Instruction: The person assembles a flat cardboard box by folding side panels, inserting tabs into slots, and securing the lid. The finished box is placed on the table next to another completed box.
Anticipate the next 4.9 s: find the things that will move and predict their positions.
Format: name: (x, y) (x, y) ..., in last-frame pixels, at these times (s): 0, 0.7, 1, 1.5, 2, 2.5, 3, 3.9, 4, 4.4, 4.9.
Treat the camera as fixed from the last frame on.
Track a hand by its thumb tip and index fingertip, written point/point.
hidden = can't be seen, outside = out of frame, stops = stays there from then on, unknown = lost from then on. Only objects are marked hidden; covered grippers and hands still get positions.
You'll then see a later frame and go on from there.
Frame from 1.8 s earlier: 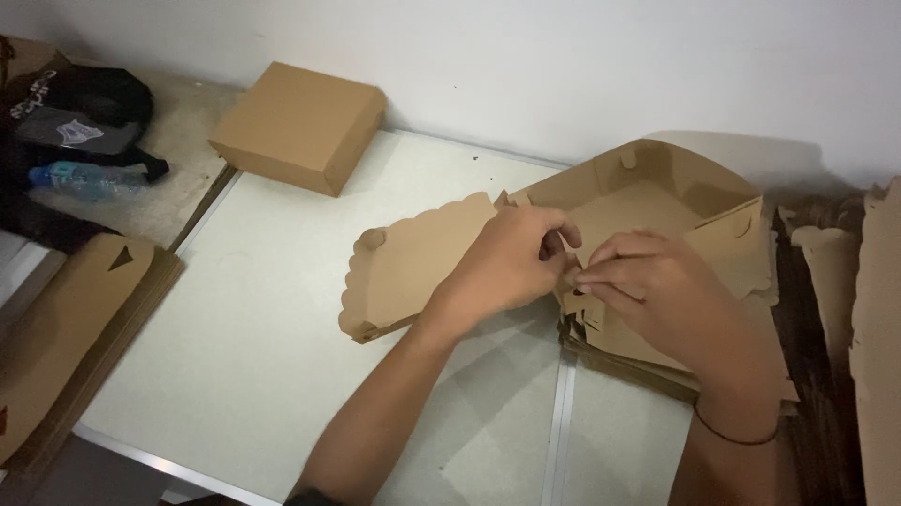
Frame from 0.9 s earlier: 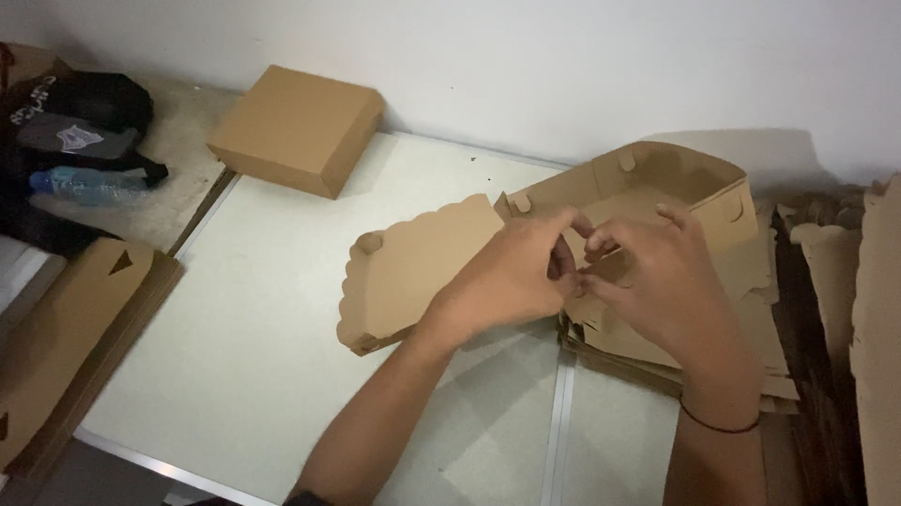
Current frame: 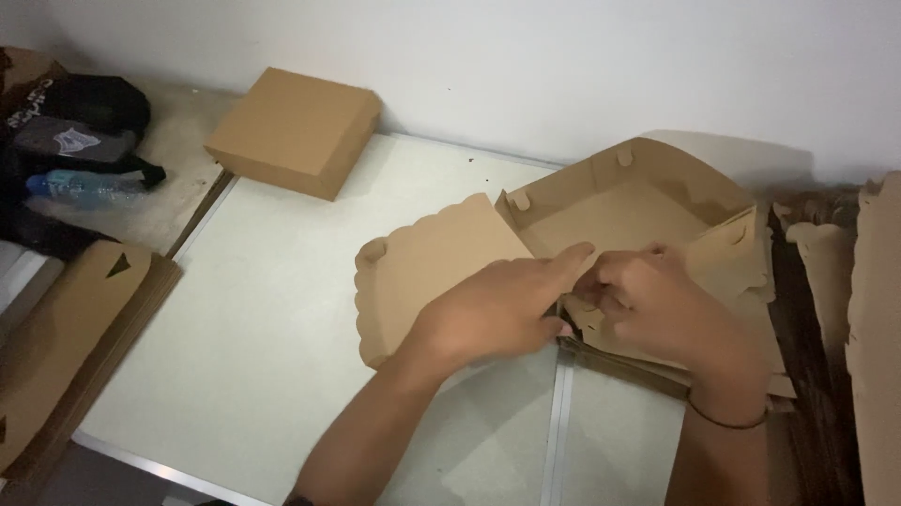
brown cardboard box with scalloped lid: (556, 242) (569, 245) (606, 243) (700, 282) (694, 240) (642, 182) (601, 180) (590, 245) (596, 246) (595, 262) (596, 257)
left hand: (560, 324)/(569, 290) (534, 345)/(550, 237) (514, 269)/(529, 208) (490, 247)/(557, 219) (564, 266)/(573, 263) (589, 237)/(567, 251) (573, 260)/(543, 271) (549, 276)/(558, 284) (547, 278)/(554, 284) (539, 277)/(546, 288) (537, 278)/(561, 296)
right hand: (622, 295)/(584, 308) (629, 272)/(625, 290) (692, 231)/(669, 236) (832, 246)/(798, 216) (841, 199)/(823, 189) (719, 204)/(700, 169) (625, 230)/(641, 177) (629, 252)/(632, 239) (630, 260)/(626, 242) (608, 315)/(622, 310) (614, 278)/(633, 279)

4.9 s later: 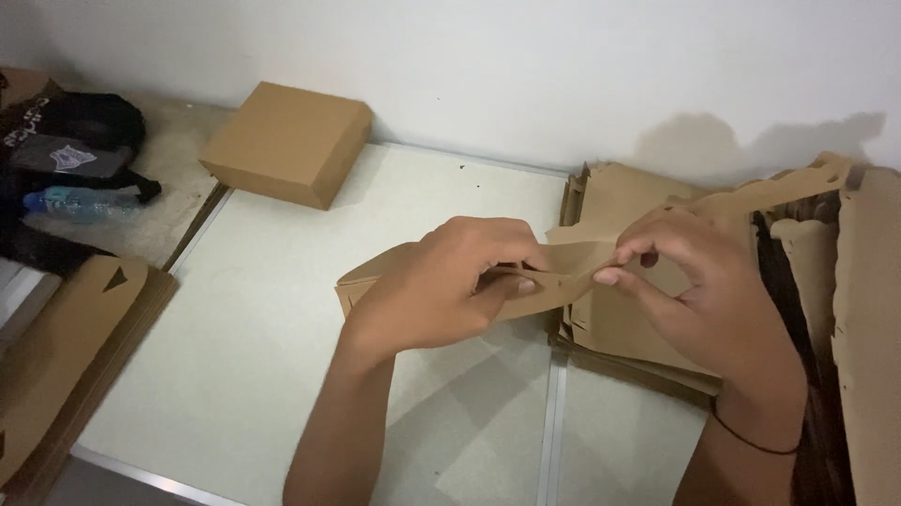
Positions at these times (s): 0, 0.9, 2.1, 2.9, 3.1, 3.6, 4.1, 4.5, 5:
brown cardboard box with scalloped lid: (577, 256) (570, 257) (554, 224) (533, 249) (521, 241) (518, 235) (515, 242) (503, 249) (498, 249)
left hand: (521, 278)/(544, 294) (520, 285)/(533, 307) (542, 255)/(586, 217) (531, 216)/(542, 195) (536, 219)/(544, 204) (560, 210)/(534, 200) (557, 213)/(561, 217) (574, 220)/(576, 212) (570, 226)/(574, 210)
right hand: (596, 276)/(615, 277) (596, 270)/(606, 275) (561, 279)/(573, 206) (522, 287)/(544, 208) (518, 289)/(537, 210) (550, 248)/(607, 168) (583, 237)/(633, 227) (616, 221)/(613, 251) (618, 226)/(623, 256)

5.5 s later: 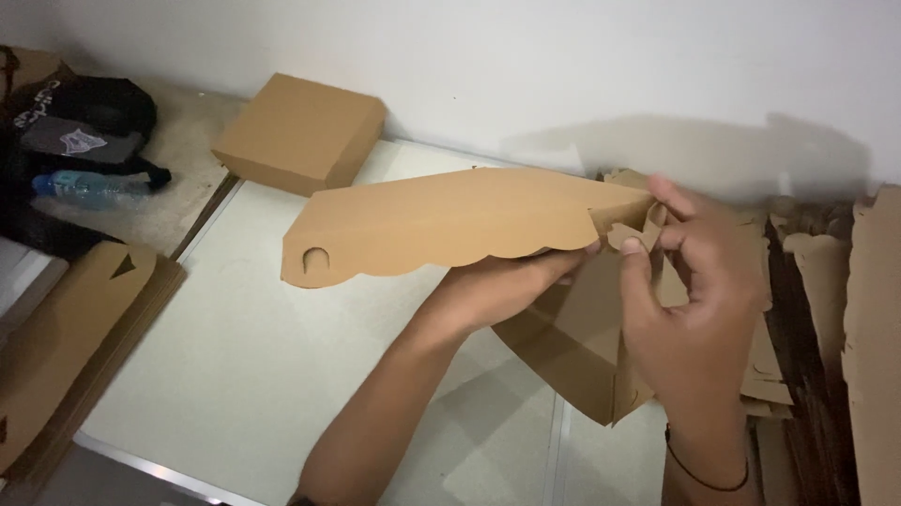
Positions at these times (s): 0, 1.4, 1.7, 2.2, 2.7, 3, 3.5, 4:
brown cardboard box with scalloped lid: (514, 253) (486, 259) (486, 259) (505, 251) (464, 283) (487, 333) (474, 320) (508, 220)
left hand: (595, 236)/(595, 232) (553, 229)/(553, 229) (520, 223)/(521, 219) (441, 234)/(450, 231) (428, 231)/(448, 231) (414, 234)/(442, 236) (430, 203)/(478, 216) (575, 305)/(556, 206)
right hand: (640, 241)/(647, 268) (629, 254)/(645, 281) (615, 250)/(638, 280) (609, 240)/(608, 249) (601, 263)/(638, 218) (602, 249)/(614, 206) (582, 266)/(591, 212) (611, 249)/(646, 206)

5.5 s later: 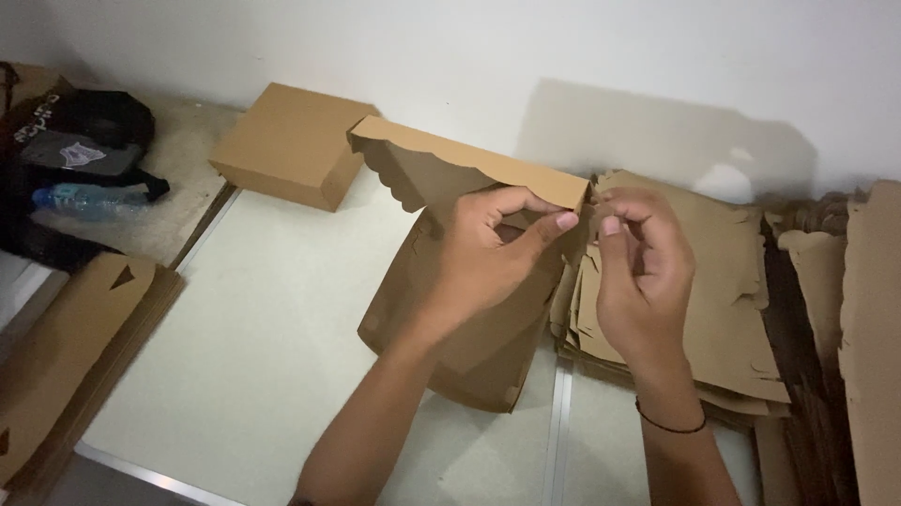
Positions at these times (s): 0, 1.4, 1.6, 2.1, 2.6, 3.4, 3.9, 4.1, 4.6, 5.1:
brown cardboard box with scalloped lid: (472, 260) (472, 261) (474, 261) (476, 261) (474, 260) (470, 267) (456, 266) (456, 265) (471, 266) (513, 271)
left hand: (568, 216)/(571, 215) (568, 223)/(574, 218) (572, 222)/(577, 215) (577, 224)/(580, 219) (557, 220)/(562, 214) (573, 228)/(578, 214) (571, 238)/(578, 234) (569, 238)/(577, 242) (544, 211)/(549, 200) (422, 157)/(432, 153)
right hand: (618, 213)/(596, 221) (596, 221)/(588, 226) (596, 218)/(591, 221) (595, 220)/(588, 221) (588, 222)/(586, 214) (575, 235)/(586, 221) (566, 260)/(614, 237) (560, 257)/(612, 241) (615, 226)/(628, 230) (689, 200)/(696, 210)

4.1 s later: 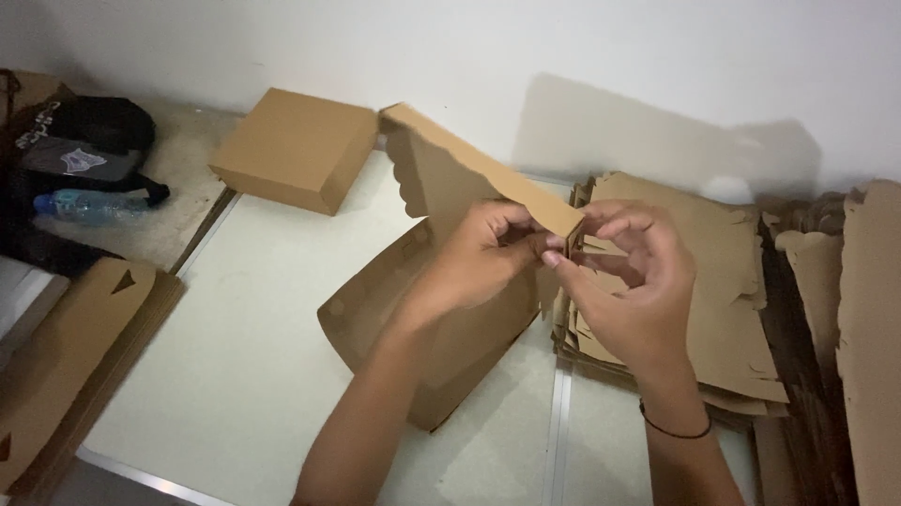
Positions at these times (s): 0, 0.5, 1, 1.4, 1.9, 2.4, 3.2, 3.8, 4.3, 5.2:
brown cardboard box with scalloped lid: (453, 267) (469, 267) (510, 272) (492, 231) (523, 289) (513, 310) stops
left hand: (565, 239)/(573, 243) (539, 212)/(545, 202) (419, 160)/(428, 156) (382, 144)/(395, 135) (509, 213)/(543, 214) (544, 227)/(550, 230) (551, 230)/(550, 233) (544, 239)/(543, 243) stops
right hand: (557, 258)/(607, 242) (611, 227)/(623, 230) (683, 200)/(690, 210) (568, 248)/(672, 159) (582, 256)/(586, 261) (577, 245)/(571, 252) (565, 252)/(568, 261) (565, 255)/(573, 268) (569, 252)/(576, 269) (577, 254)/(564, 268)

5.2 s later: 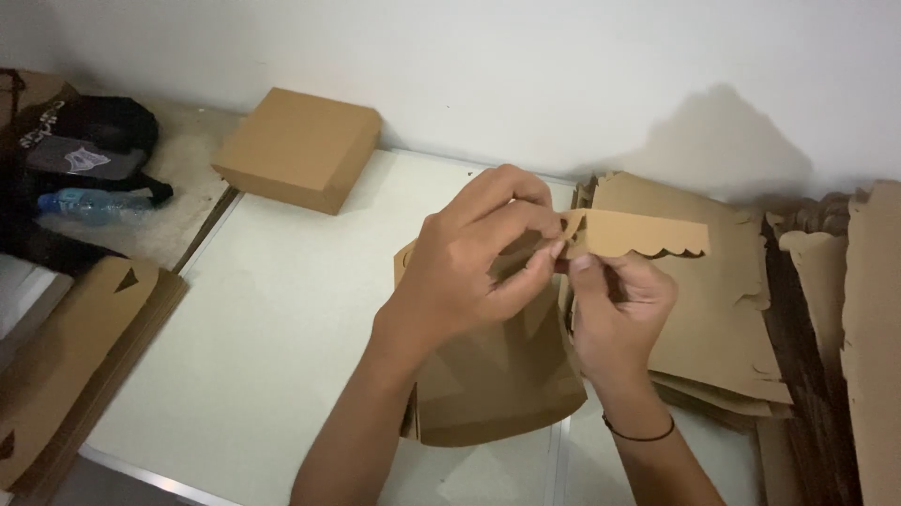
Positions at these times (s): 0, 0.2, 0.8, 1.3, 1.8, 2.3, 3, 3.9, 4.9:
brown cardboard box with scalloped lid: (515, 315) (516, 315) (518, 320) (520, 320) (518, 323) (519, 321) (495, 260) (510, 257) (475, 241)
left hand: (551, 236)/(550, 237) (547, 238)/(550, 238) (585, 266)/(567, 240) (572, 243)/(584, 236) (582, 254)/(581, 246) (586, 248)/(583, 235) (385, 133)/(395, 160) (447, 181)/(411, 120) (402, 181)/(386, 139)
right hand: (581, 254)/(568, 268) (575, 255)/(567, 251) (582, 255)/(587, 297) (581, 254)/(578, 239) (568, 261)/(575, 291) (581, 250)/(574, 272) (659, 214)/(706, 184) (649, 205)/(648, 203) (530, 267)/(554, 253)

